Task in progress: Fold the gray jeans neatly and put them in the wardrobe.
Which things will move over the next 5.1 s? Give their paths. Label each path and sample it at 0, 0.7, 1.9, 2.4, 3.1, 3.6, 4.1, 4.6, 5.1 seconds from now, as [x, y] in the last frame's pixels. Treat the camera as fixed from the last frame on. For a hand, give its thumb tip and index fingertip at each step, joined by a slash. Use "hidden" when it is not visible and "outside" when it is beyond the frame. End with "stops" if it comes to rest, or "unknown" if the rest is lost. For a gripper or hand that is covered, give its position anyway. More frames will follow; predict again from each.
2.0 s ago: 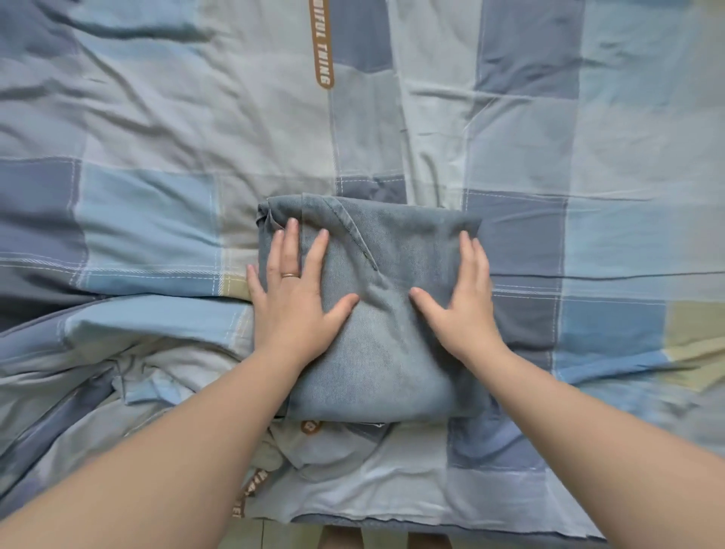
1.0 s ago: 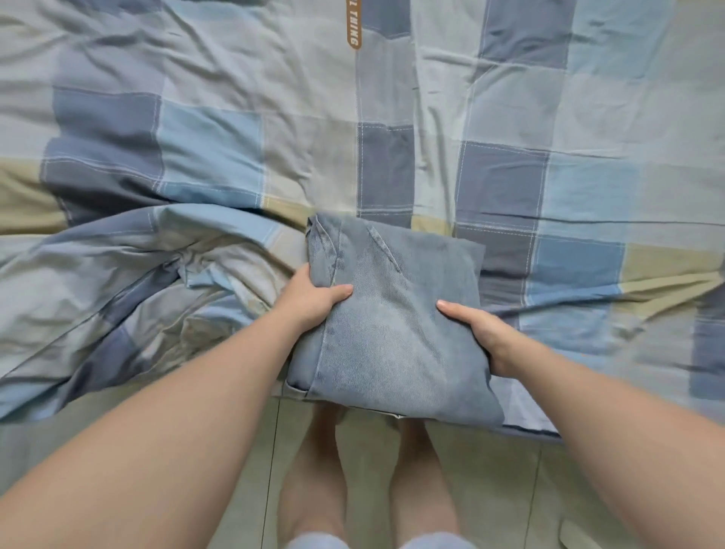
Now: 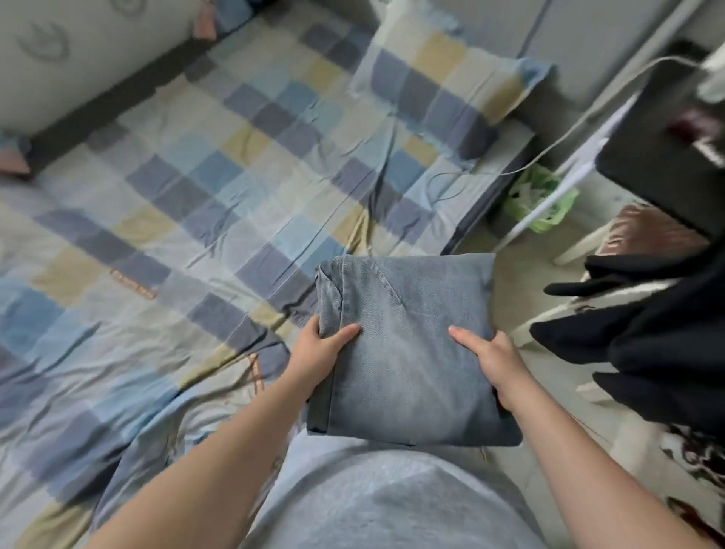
folded gray-blue jeans: [410, 349] outside outside outside outside outside outside outside outside
left hand: [360, 324]/[341, 317] outside outside outside outside outside outside outside outside
right hand: [447, 331]/[450, 327] outside outside outside outside outside outside outside outside

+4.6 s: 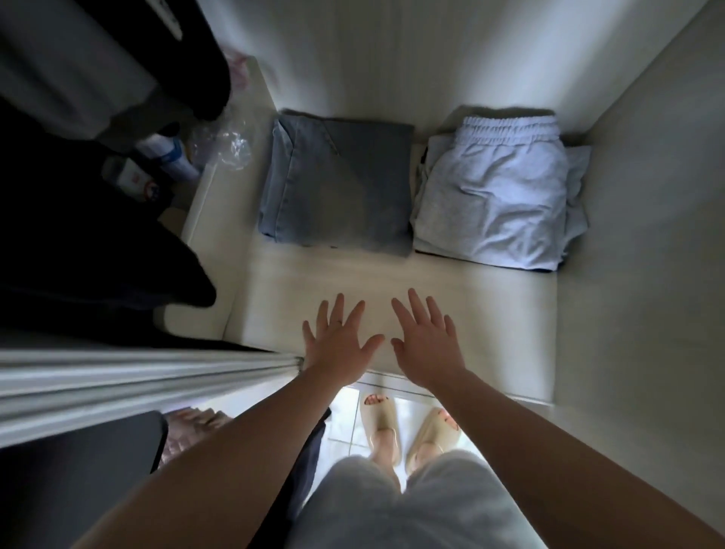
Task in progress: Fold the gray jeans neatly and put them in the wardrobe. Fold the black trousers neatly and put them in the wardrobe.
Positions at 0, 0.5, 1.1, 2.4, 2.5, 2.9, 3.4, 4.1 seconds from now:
black trousers: [297, 487] [297, 487] [297, 487] outside outside outside hidden hidden
left hand: [380, 332]/[359, 298] [390, 423]/[356, 366] outside outside unknown
right hand: [394, 337]/[396, 296] [425, 407]/[424, 349] outside outside outside unknown

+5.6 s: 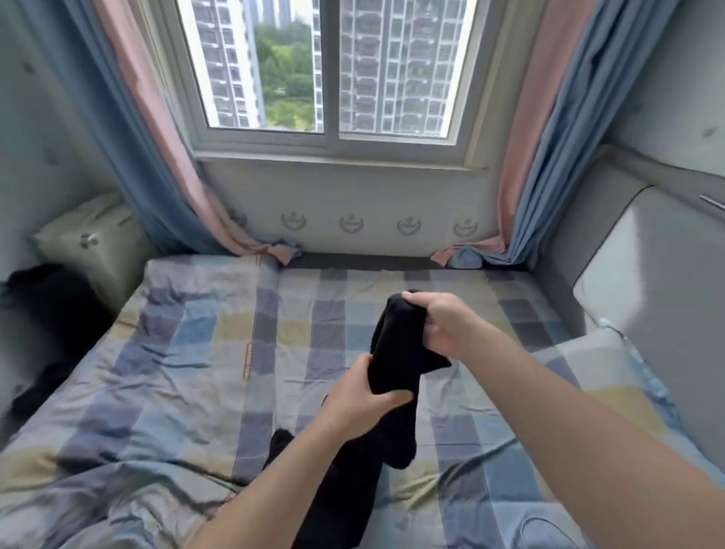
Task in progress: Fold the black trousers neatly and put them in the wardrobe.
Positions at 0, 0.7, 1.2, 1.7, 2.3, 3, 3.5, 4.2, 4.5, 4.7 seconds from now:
black trousers: [368, 436] [397, 450] [472, 430] [469, 391] [473, 438] [477, 445] [442, 428] [472, 407] [461, 387] [456, 398]
left hand: [412, 391]/[391, 372] [393, 345]/[399, 351] [524, 394]/[517, 367] [456, 295]/[464, 297] [427, 261]/[429, 278] [462, 354]/[474, 357] [439, 312]/[443, 321] [480, 434]/[432, 387] [413, 431]/[403, 439] [393, 411]/[395, 421]
right hand: [400, 300]/[391, 309] [441, 389]/[439, 382] [548, 302]/[542, 295] [533, 312]/[507, 295] [470, 345]/[459, 350] [492, 330]/[484, 319] [458, 416]/[451, 402] [501, 333]/[491, 326] [505, 313]/[494, 306] [519, 312]/[493, 312]

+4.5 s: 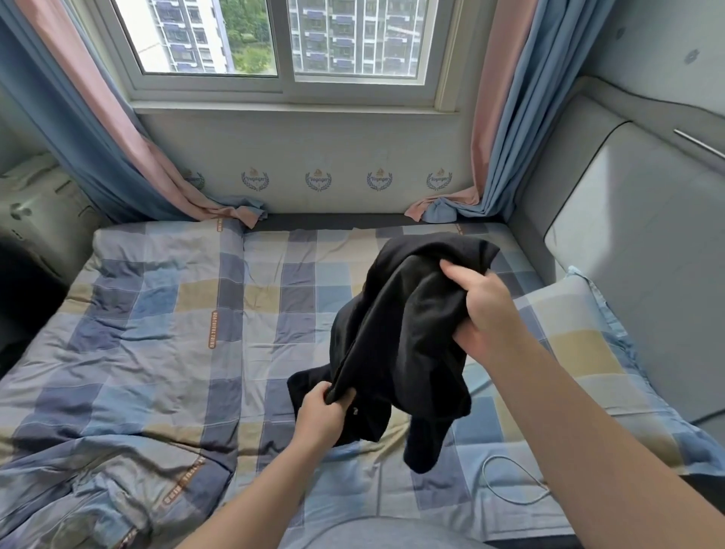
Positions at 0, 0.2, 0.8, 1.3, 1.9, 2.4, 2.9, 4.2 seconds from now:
black trousers: [399, 345] [394, 356] [342, 390] [354, 394] [390, 387] [378, 383] [365, 382] [347, 137]
left hand: [356, 391]/[346, 400] [334, 373]/[334, 383] [305, 299]/[324, 306] [312, 353]/[314, 364] [385, 373]/[341, 282] [321, 324]/[318, 322] [227, 334]/[234, 320] outside
right hand: [438, 263]/[430, 257] [456, 262]/[432, 263] [351, 392]/[370, 359] [417, 332]/[413, 340] [399, 284]/[380, 290] [427, 292]/[416, 284] [522, 302]/[507, 298] outside

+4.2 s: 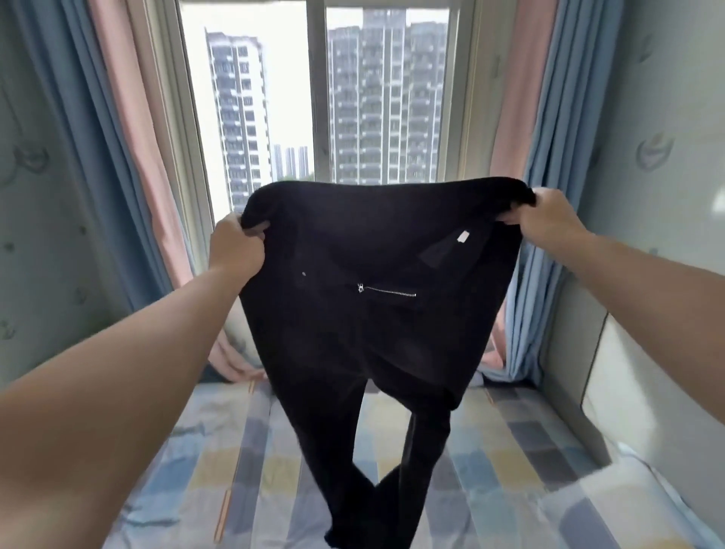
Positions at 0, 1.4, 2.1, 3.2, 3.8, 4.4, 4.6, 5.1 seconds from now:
black trousers: [374, 334] [363, 270] [381, 254] [210, 247] [57, 309] outside [58, 530] outside
left hand: [258, 230]/[262, 223] [289, 129]/[303, 133] [390, 125]/[385, 103] [87, 77]/[103, 81] outside outside outside [110, 455]/[116, 463]
right hand: [511, 212]/[505, 210] [442, 115]/[437, 126] [354, 46]/[347, 57] [219, 112]/[232, 108] [42, 75]/[59, 55] outside outside/[34, 283] [197, 459]/[199, 460]

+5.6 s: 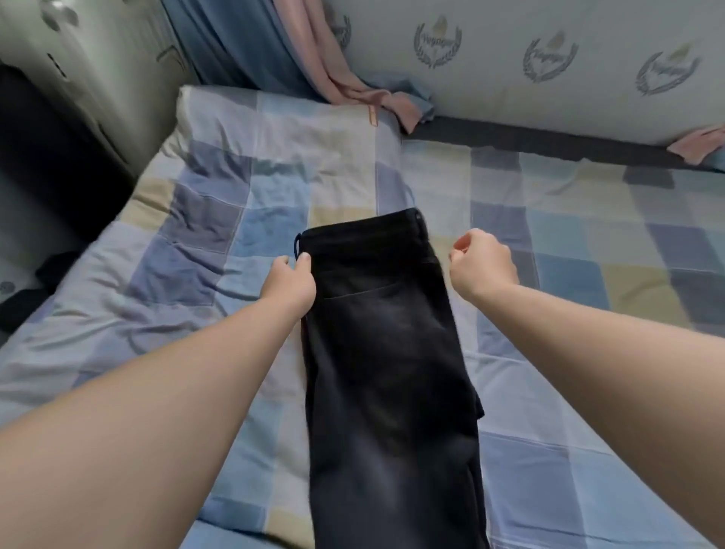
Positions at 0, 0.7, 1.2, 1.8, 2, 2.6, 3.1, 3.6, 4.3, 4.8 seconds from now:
black trousers: [387, 402] [400, 521] [400, 521] outside outside outside outside hidden outside outside
left hand: [303, 253]/[290, 263] outside outside outside outside unknown
right hand: [456, 249]/[456, 251] outside/[494, 495] outside outside outside unknown

